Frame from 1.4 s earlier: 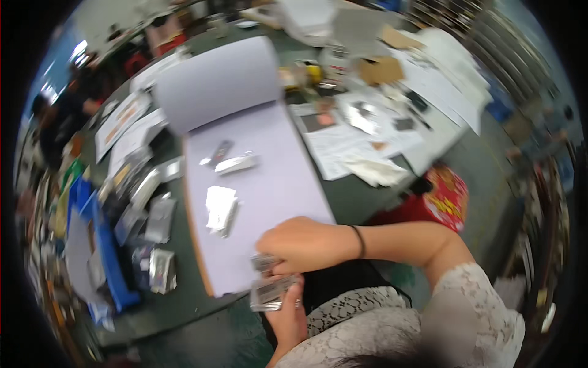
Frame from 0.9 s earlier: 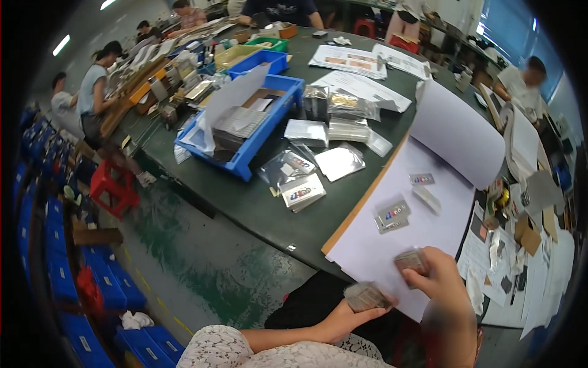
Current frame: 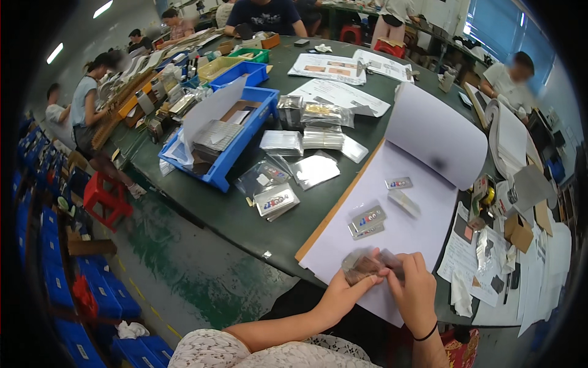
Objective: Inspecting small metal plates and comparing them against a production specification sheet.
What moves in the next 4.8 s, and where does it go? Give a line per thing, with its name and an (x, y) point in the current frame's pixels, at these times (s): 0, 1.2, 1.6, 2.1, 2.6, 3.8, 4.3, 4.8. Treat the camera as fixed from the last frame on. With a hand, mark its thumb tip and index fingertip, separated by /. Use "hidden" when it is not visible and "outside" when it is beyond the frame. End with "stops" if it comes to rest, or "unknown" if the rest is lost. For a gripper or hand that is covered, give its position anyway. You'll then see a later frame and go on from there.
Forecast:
thick stack of bagged metal plates: (361, 265) (355, 260) (361, 262) (361, 262) (354, 253) (353, 252) stops
thin stack of bagged metal plates: (390, 263) (402, 254) stops
production specification sheet: (340, 97) (340, 97) (331, 95) (344, 54) (487, 195) (411, 169) (434, 156) (430, 157)
left hand: (376, 279)/(378, 255) (370, 270)/(380, 257) (375, 272)/(386, 260) (375, 275)/(385, 264) (371, 267)/(379, 254) (370, 265)/(374, 251) (365, 264)/(364, 249) (365, 265)/(367, 249)
right hand: (392, 273)/(398, 262) (412, 162)/(412, 138) (371, 110)/(366, 107) (415, 53)/(413, 44) (446, 227)/(450, 206) (463, 193)/(465, 192) (462, 231)/(459, 227) (460, 236)/(458, 231)

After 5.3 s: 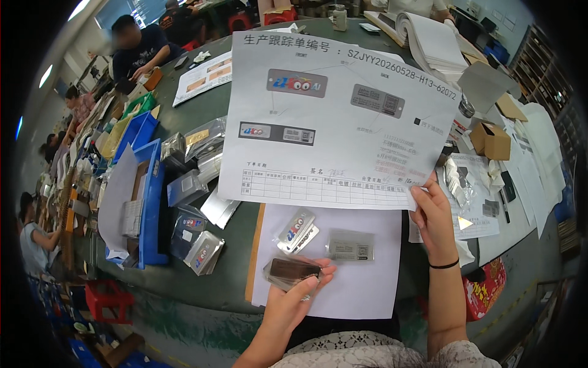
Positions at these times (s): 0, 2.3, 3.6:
production specification sheet: (334, 121) (327, 130) (327, 132)

